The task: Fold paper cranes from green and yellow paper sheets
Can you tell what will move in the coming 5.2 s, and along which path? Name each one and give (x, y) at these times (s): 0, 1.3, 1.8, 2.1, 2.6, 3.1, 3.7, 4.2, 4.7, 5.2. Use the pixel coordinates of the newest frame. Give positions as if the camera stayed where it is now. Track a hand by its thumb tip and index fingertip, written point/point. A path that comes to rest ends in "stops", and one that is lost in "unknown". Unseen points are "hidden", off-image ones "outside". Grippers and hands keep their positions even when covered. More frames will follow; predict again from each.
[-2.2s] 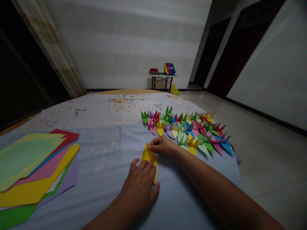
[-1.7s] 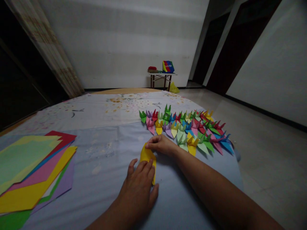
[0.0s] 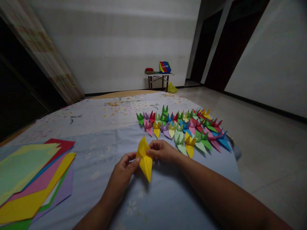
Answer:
partly folded yellow paper crane: (144, 158) (146, 166) (146, 167) (147, 166) (147, 167) (147, 167) stops
left hand: (141, 158)/(140, 154) (143, 166)/(143, 166) (143, 166)/(144, 158) (143, 166)/(144, 157) (142, 166)/(147, 155) (143, 166)/(148, 156) (145, 167)/(148, 161) (145, 167)/(148, 159) stops

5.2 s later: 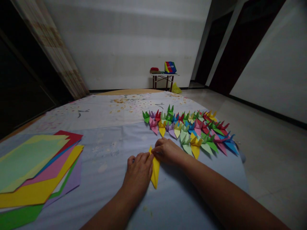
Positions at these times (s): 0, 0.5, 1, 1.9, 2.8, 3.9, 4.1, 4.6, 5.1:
left hand: (151, 163)/(156, 155) (151, 164)/(155, 155) (150, 164)/(155, 155) (151, 164)/(156, 155) (151, 166)/(155, 156) outside/(159, 193) (166, 210)/(159, 185) (168, 218)/(161, 183) (169, 210)/(162, 183)
right hand: (154, 154)/(153, 155) (154, 152)/(155, 153) (153, 151)/(153, 152) (151, 145)/(151, 145) (154, 157)/(151, 153) (154, 169)/(150, 155) (154, 168)/(150, 155) (154, 171)/(150, 150) (153, 155)/(150, 141)

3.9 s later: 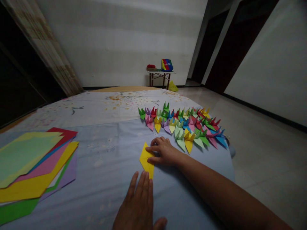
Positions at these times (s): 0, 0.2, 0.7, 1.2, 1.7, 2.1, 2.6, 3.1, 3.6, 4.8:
partly folded yellow paper crane: (147, 161) (147, 160) (147, 160) (147, 159) (147, 158) (147, 158) (147, 160) (147, 159) (144, 153) (137, 148)
left hand: (164, 216)/(154, 185) (159, 198)/(153, 177) (160, 205)/(156, 175) (161, 198)/(156, 175) (164, 194)/(157, 177) (163, 193)/(157, 176) (169, 211)/(159, 184) (144, 160)/(142, 156) (148, 160)/(148, 150) (138, 145)/(141, 142)
right hand: (148, 162)/(145, 150) (148, 162)/(145, 150) (149, 165)/(145, 145) (148, 150)/(146, 137) (146, 144)/(148, 141) (149, 138)/(150, 139) (145, 155)/(149, 150) (152, 148)/(152, 145) (153, 149)/(147, 144) (144, 155)/(142, 144)

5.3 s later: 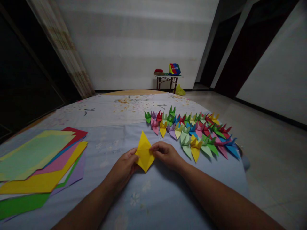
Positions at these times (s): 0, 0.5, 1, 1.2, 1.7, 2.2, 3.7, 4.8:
left hand: (144, 157)/(148, 148) (140, 152)/(138, 139) (140, 154)/(144, 146) (141, 154)/(145, 149) (145, 154)/(146, 149) (144, 155)/(143, 148) (147, 153)/(143, 150) (147, 154)/(139, 144)
right hand: (154, 152)/(150, 151) (151, 161)/(147, 156) (152, 158)/(151, 157) (151, 160)/(151, 158) (154, 150)/(154, 151) (154, 153)/(151, 148) (150, 156)/(150, 158) (150, 153)/(146, 151)

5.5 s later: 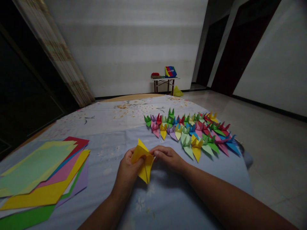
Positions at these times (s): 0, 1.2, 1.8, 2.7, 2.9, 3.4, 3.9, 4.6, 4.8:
partly folded yellow paper crane: (143, 160) (147, 164) (148, 167) (152, 174) (152, 173) (150, 165) (146, 166) (143, 167) (144, 167)
left hand: (148, 154)/(142, 149) (149, 154)/(151, 156) (153, 167)/(149, 151) (155, 175)/(150, 153) (156, 176)/(150, 153) (153, 168)/(145, 149) (144, 159)/(145, 160) (138, 162)/(141, 164) (138, 162)/(140, 164)
right hand: (154, 153)/(149, 156) (151, 163)/(154, 159) (152, 157)/(152, 157) (153, 155)/(154, 158) (153, 154)/(153, 157) (151, 150)/(150, 150) (149, 151)/(149, 152) stops

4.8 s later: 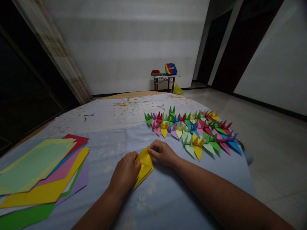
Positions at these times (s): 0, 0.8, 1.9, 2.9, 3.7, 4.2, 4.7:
partly folded yellow paper crane: (144, 165) (146, 161) (152, 164) (154, 163) (153, 162) (153, 163) (151, 166)
left hand: (138, 161)/(141, 162) (139, 150)/(141, 152) (152, 170)/(156, 164) (156, 177)/(162, 170) (156, 175)/(162, 170) (156, 176)/(162, 171) (140, 158)/(145, 152)
right hand: (149, 151)/(150, 152) (151, 145)/(151, 148) (151, 151)/(151, 151) (152, 150)/(154, 146) (157, 162)/(156, 152) (159, 162)/(157, 151) (155, 164)/(153, 157)

